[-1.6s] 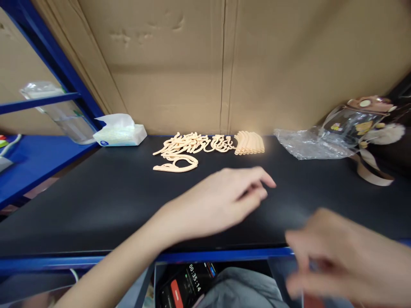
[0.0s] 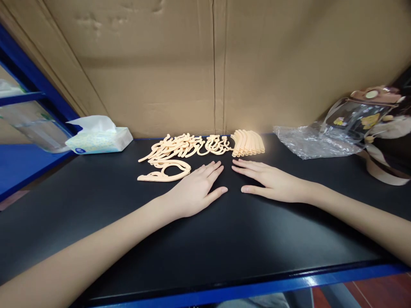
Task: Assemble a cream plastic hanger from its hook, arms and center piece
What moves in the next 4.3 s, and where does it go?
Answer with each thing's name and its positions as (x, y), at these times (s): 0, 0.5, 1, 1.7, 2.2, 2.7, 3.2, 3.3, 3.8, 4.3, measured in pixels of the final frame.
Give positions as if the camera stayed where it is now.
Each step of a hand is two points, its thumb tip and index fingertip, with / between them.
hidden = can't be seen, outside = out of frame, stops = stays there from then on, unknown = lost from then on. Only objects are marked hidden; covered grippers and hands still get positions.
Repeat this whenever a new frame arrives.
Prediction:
left hand: (227, 190)/(223, 168) (227, 188)/(223, 168) (219, 186)/(221, 170) stops

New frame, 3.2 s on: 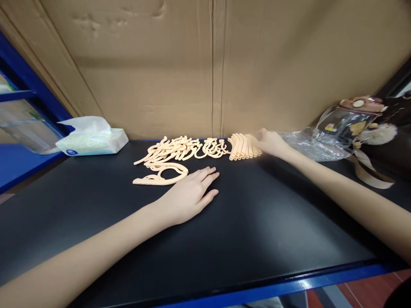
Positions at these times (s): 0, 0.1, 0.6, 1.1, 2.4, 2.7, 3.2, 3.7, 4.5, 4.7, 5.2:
cream curved hanger arm: hidden hidden (258, 146) (260, 146) (226, 192) (227, 199) (226, 204) stops
cream curved hanger arm: hidden hidden (254, 146) (256, 146) (226, 187) (227, 195) (226, 198) stops
cream hanger hook: hidden hidden hidden hidden hidden hidden hidden (196, 153) (201, 145) (220, 162) (237, 176)
right hand: (251, 142)/(256, 136) (251, 142)/(256, 137) (249, 142)/(256, 139) (252, 142)/(257, 136) (235, 195)/(236, 190) (234, 202)/(234, 196) (230, 202)/(234, 195) (219, 161)/(225, 164) (209, 155)/(210, 155) (226, 172)/(228, 173) (243, 182)/(246, 186)

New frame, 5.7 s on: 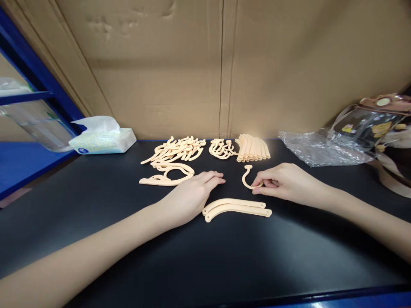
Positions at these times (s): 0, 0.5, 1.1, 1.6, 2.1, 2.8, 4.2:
cream hanger center piece: hidden hidden hidden hidden (172, 154) (196, 158) (219, 178)
left hand: (209, 188)/(225, 183) (208, 189)/(224, 183) (207, 187)/(224, 182) (179, 152)/(173, 149) (178, 157)/(175, 156) (198, 159)/(194, 162) (205, 180)/(202, 183)
right hand: (254, 191)/(256, 191) (254, 191)/(256, 192) (257, 171)/(276, 177) (260, 166)/(274, 175) (261, 169)/(274, 176) (260, 170)/(272, 178) unknown

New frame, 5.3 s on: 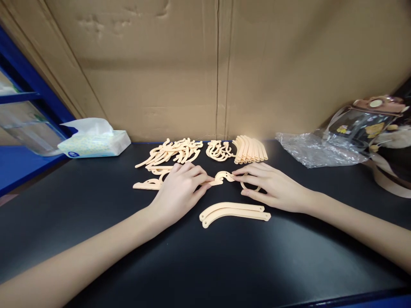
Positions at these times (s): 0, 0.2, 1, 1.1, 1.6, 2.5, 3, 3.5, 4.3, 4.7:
cream curved hanger arm: (234, 212) (234, 212) (234, 212) (234, 212) (234, 212) (241, 217) (243, 218) (245, 214) (249, 224) (240, 220)
cream hanger hook: (245, 184) (245, 184) (245, 184) (245, 184) (245, 184) (246, 186) (253, 173) (249, 171) stops
left hand: (210, 184)/(212, 182) (210, 182)/(211, 182) (208, 183)/(208, 184) (209, 183)/(209, 185) (225, 217)/(228, 205) (222, 219)/(219, 215) (224, 220)/(220, 215) (228, 219)/(234, 211) (230, 229)/(226, 223) (230, 198)/(225, 197)
right hand: (243, 193)/(231, 181) (243, 194)/(230, 181) (249, 179)/(236, 174) (252, 174)/(239, 172) (254, 172)/(243, 171) (257, 174)/(251, 177) (246, 179)/(248, 182) (243, 185)/(246, 189) (242, 188)/(246, 192) (242, 187)/(244, 191)

